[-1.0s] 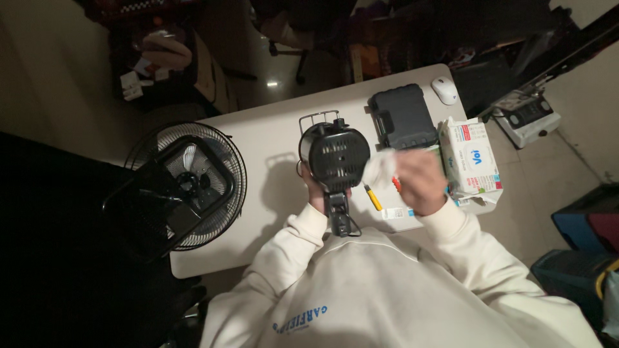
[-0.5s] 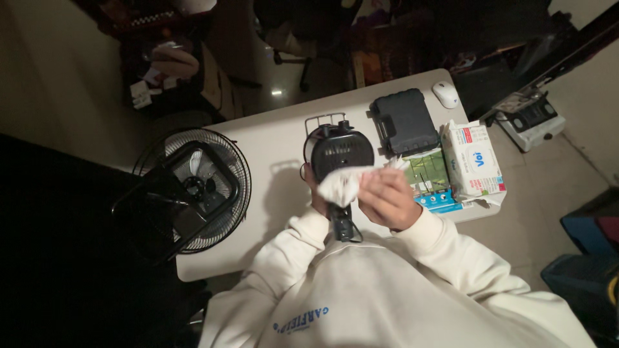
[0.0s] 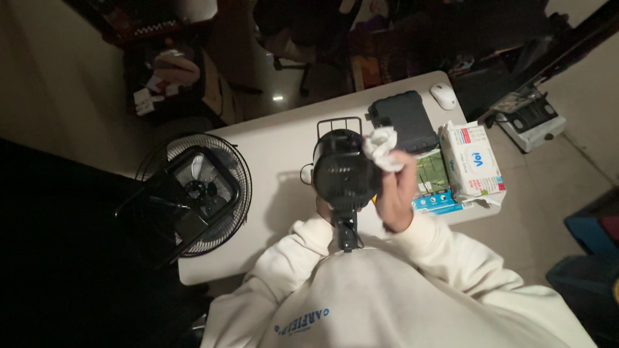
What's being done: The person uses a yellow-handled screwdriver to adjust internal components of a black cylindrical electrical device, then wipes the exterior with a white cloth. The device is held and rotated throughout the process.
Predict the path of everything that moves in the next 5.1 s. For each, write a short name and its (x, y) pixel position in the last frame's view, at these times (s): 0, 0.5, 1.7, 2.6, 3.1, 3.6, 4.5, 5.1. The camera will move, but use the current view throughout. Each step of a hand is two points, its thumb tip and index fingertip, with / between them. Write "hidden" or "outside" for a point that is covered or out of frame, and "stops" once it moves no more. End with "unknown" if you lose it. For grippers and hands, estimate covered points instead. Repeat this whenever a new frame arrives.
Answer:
black fan motor housing: (344, 171) (343, 169) (304, 175) (296, 181) (304, 167) (292, 141) (307, 151) (312, 156)
white cloth wipe: (382, 148) (372, 176) (352, 183) (306, 172) (331, 140) (327, 217) (344, 199) (347, 213)
left hand: (325, 171)/(355, 168) (326, 167)/(340, 159) (266, 195)/(296, 166) (270, 195)/(297, 162) (267, 181)/(290, 151) (247, 171)/(276, 134) (255, 180)/(276, 145) (261, 181)/(282, 150)
right hand: (388, 164)/(389, 152) (366, 195)/(376, 172) (353, 158)/(351, 157) (321, 197)/(309, 172) (345, 164)/(335, 147) (348, 228)/(330, 217) (353, 179)/(342, 177) (344, 197)/(338, 185)

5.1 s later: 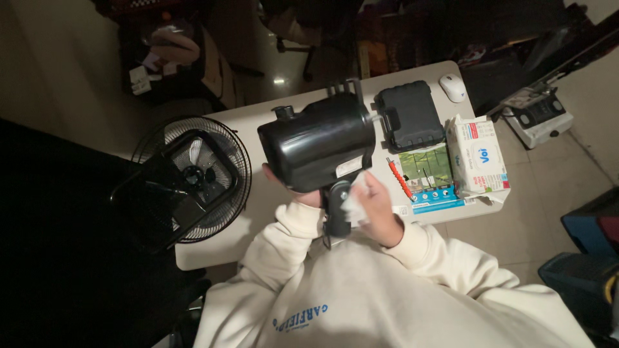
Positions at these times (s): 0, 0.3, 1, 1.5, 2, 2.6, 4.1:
black fan motor housing: (318, 142) (320, 148) (325, 140) (339, 138) (335, 150) (343, 150) (341, 182)
white cloth wipe: (355, 203) (362, 199) (349, 206) (363, 212) (367, 224) (390, 230) (402, 145)
left hand: (265, 166)/(287, 136) (270, 167)/(292, 138) (295, 154)/(324, 131) (292, 156)/(317, 132) (283, 156)/(310, 127) (293, 152)/(326, 127) (294, 176)/(325, 132)
right hand: (352, 186)/(346, 173) (357, 178)/(347, 181) (370, 196)/(348, 209) (371, 199)/(349, 179) (371, 200)/(349, 184) (375, 203)/(354, 192) (409, 149)/(407, 152)

